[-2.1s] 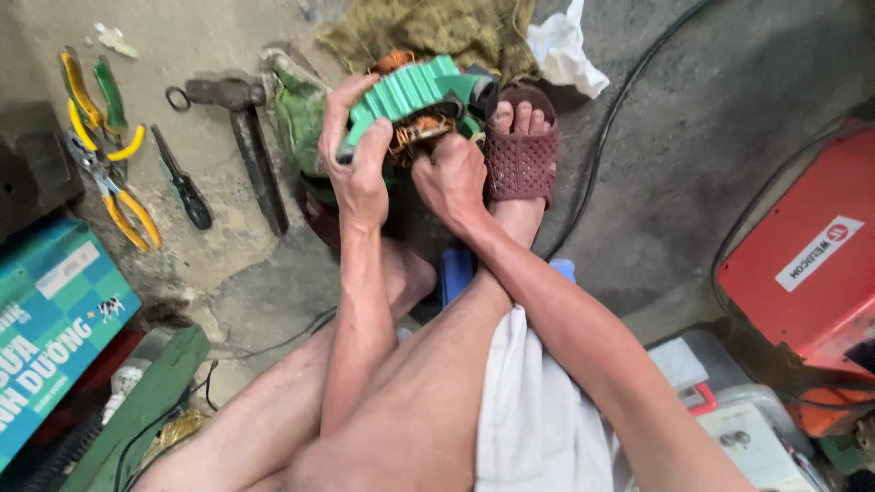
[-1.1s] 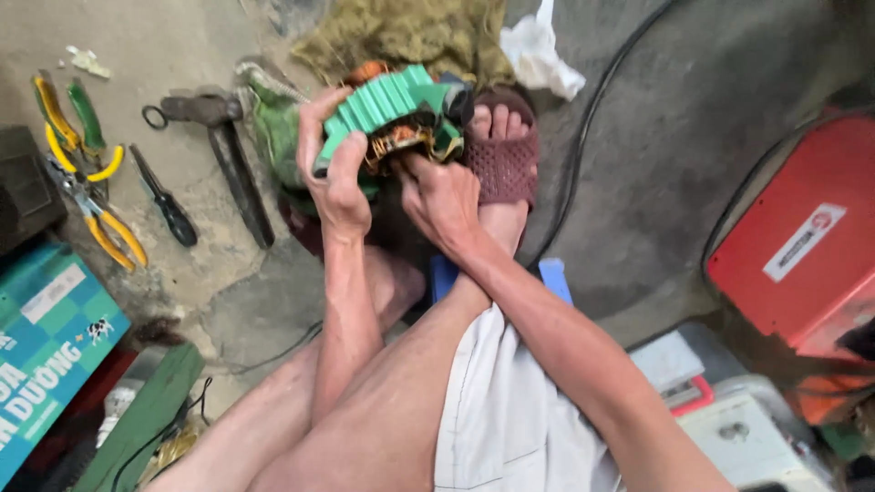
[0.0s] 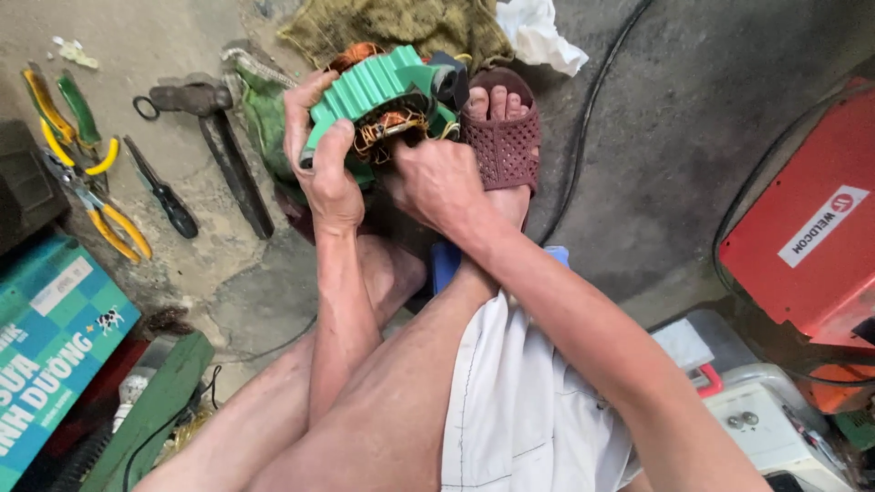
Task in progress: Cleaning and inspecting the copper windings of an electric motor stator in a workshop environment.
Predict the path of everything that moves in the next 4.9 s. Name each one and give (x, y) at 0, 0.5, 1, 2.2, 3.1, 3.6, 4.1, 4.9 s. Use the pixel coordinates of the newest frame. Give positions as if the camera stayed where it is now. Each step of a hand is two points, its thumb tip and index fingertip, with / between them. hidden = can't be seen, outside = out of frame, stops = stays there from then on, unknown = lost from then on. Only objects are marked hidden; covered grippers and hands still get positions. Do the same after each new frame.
green motor stator with copper windings: (379, 98) (379, 96) (379, 92) (381, 98) (395, 113) (360, 91) (331, 78) (366, 66)
small piece of sandpaper: hidden hidden hidden hidden hidden hidden (423, 2) (497, 78)
left hand: (339, 126)/(335, 82) (342, 127)/(337, 80) (341, 127)/(336, 82) (343, 124)/(334, 80) (360, 163)/(391, 52) (289, 67)/(316, 9) (309, 59)/(300, 65) (351, 33)/(314, 44)
right hand: (391, 170)/(410, 163) (395, 186)/(394, 160) (399, 173)/(403, 155) (382, 172)/(397, 156) (416, 123)/(418, 67) (382, 187)/(402, 107) (422, 63)/(430, 8) (508, 56)/(506, 34)

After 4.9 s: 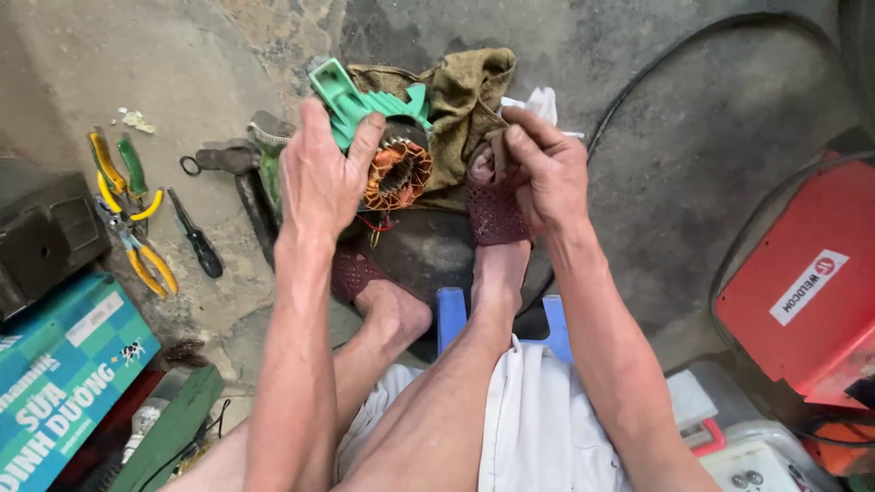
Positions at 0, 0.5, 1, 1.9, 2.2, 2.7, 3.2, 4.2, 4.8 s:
green motor stator with copper windings: (383, 142) (395, 145) (386, 140) (422, 148) (415, 145) (418, 158) (421, 156) (427, 160) (426, 162)
small piece of sandpaper: (498, 150) (456, 165) (423, 167) (459, 203) (449, 215) hidden hidden hidden hidden
left hand: (372, 120)/(340, 123) (397, 150)/(408, 140) (409, 171)/(408, 155) (437, 105)/(404, 107) (431, 96)/(376, 116) (445, 128)/(391, 140) (446, 124)/(391, 142) (444, 122)/(392, 131) (443, 128)/(394, 126)
right hand: (507, 132)/(506, 114) (460, 173)/(470, 133) (440, 168)/(433, 144) (475, 214)/(466, 201) (454, 230)/(458, 211) (435, 210)/(443, 208) (446, 210)/(442, 209) (440, 218)/(429, 209) (439, 220)/(427, 213)

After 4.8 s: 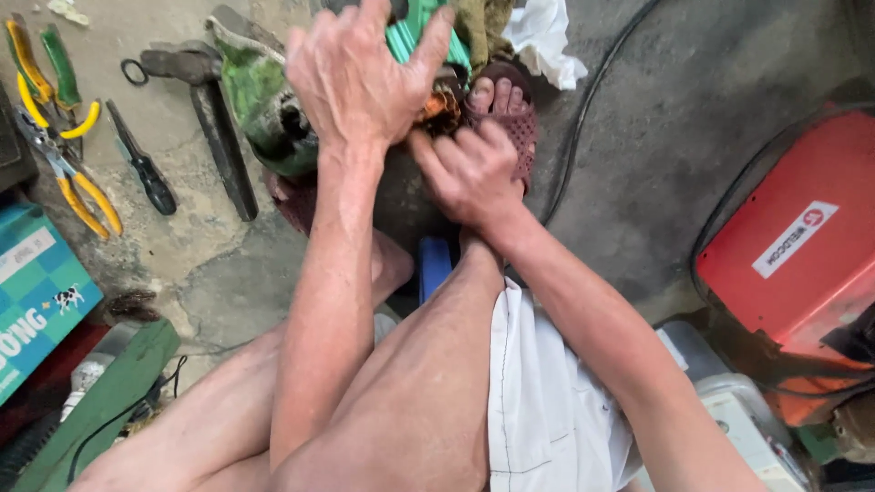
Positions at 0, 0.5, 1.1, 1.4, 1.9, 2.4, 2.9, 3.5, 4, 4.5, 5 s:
left hand: (448, 17)/(388, 20) (450, 22)/(386, 20) (448, 19)/(386, 9) (445, 17)/(392, 18) (447, 20)/(391, 20) (453, 22)/(386, 5) (450, 22)/(395, 16) (450, 23)/(388, 8) (448, 28)/(383, 19) (452, 30)/(384, 45) (444, 28)/(378, 49)
right hand: (433, 141)/(419, 135) (436, 141)/(446, 147) (433, 143)/(447, 144) (444, 136)/(436, 134) (431, 146)/(443, 140) (433, 136)/(437, 137) (438, 146)/(445, 150) (432, 148)/(444, 156) (425, 140)/(443, 162) (418, 145)/(422, 164) (415, 139)/(428, 160)

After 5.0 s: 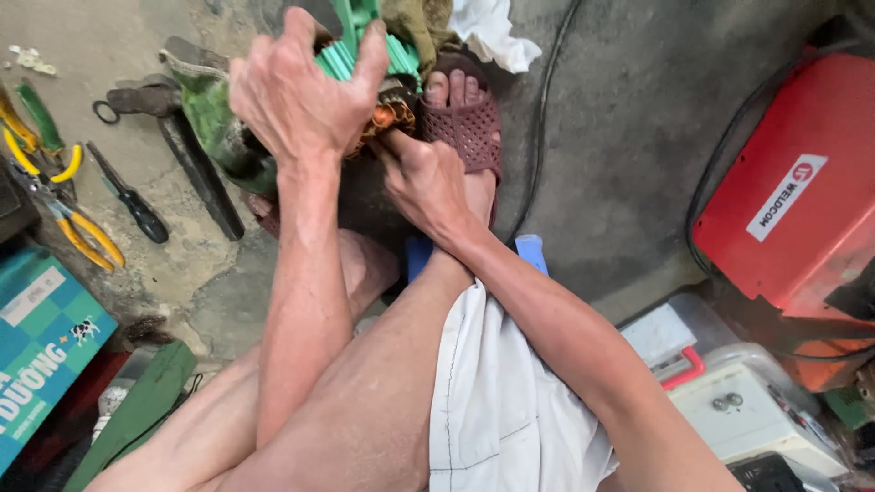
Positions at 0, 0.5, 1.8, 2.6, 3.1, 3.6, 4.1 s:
green motor stator with copper windings: (372, 75) (368, 79) (308, 130) (269, 129) (303, 30) (332, 32) (366, 31)
small piece of sandpaper: hidden (488, 139) hidden hidden hidden outside (397, 122)
left hand: (370, 28)/(311, 58) (376, 27)/(316, 53) (232, 132)/(298, 130) (206, 152)/(233, 106) outside (337, 45)/(287, 13) (370, 50)/(316, 13)
right hand: (373, 141)/(392, 159) (494, 115)/(490, 133) (411, 126)/(404, 122) (287, 103)/(291, 103) outside (446, 4)/(438, 1) (407, 127)/(410, 106)

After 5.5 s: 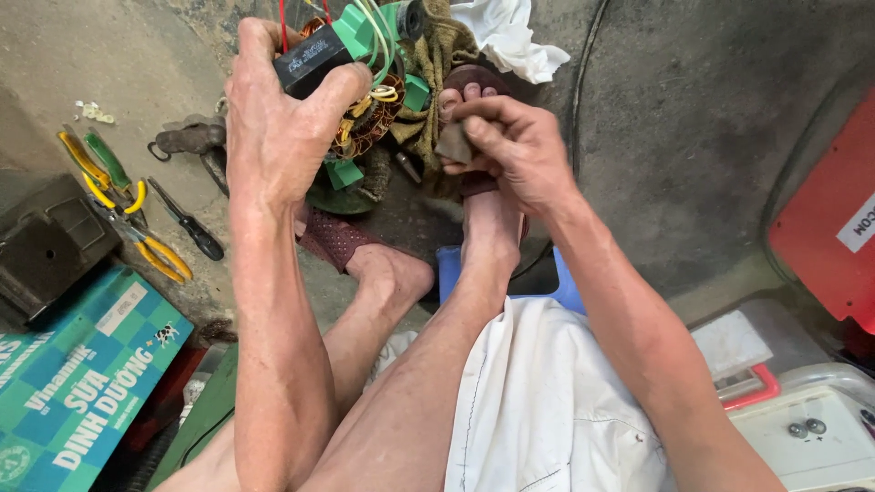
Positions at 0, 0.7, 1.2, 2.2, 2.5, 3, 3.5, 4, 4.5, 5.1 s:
small piece of sandpaper: (455, 142) (496, 150) (500, 139) (449, 143) (452, 130) (456, 129) hidden hidden hidden hidden
left hand: (358, 87)/(301, 67) (357, 82)/(300, 66) (355, 82)/(294, 67) (355, 80)/(305, 42) (355, 78)/(302, 44) (356, 79)/(303, 49) (353, 73)/(306, 39) stops
right hand: (465, 127)/(456, 117) (501, 161)/(503, 127) (499, 147)/(504, 135) (453, 147)/(439, 127) (449, 143)/(443, 113) (454, 141)/(450, 116) (375, 128)/(371, 127) (375, 132)/(388, 125) (389, 139)/(373, 116) (399, 162)/(371, 103)

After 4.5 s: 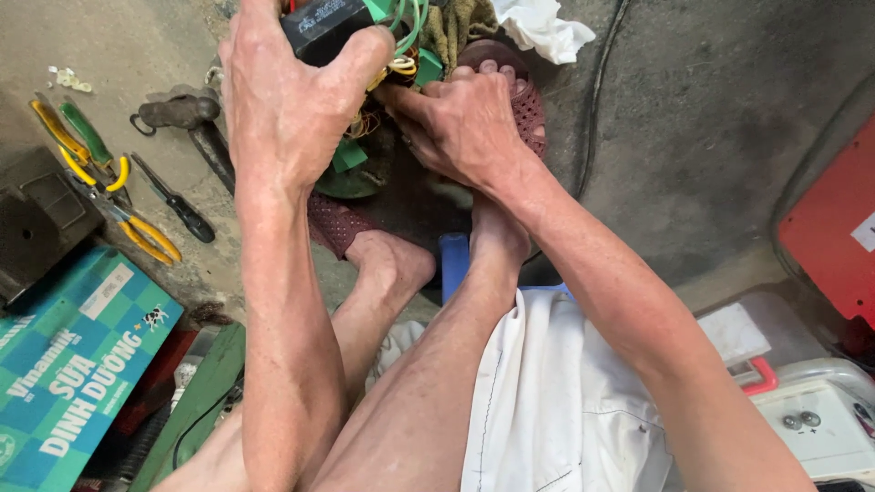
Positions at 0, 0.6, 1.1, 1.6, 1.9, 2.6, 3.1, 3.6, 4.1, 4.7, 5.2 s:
green motor stator with copper windings: (361, 49) (367, 50) (375, 33) (379, 25) (377, 23) (382, 25) (390, 18) (396, 13) (388, 12) (379, 13) (379, 16)
left hand: (371, 43)/(316, 1) (373, 43)/outside (393, 46)/(320, 7) (393, 41)/outside (396, 34)/outside (396, 28)/(326, 9) (403, 29)/outside (411, 23)/outside (407, 20)/outside (397, 23)/outside (394, 30)/outside
right hand: (399, 116)/(383, 90) (409, 141)/(381, 76) (419, 124)/(390, 84) (386, 99)/(393, 86) (385, 102)/(399, 105) (384, 111)/(392, 107) (387, 118)/(397, 101) (417, 96)/(398, 82) (398, 110)/(395, 102) (401, 106)/(399, 126) (383, 106)/(398, 127)

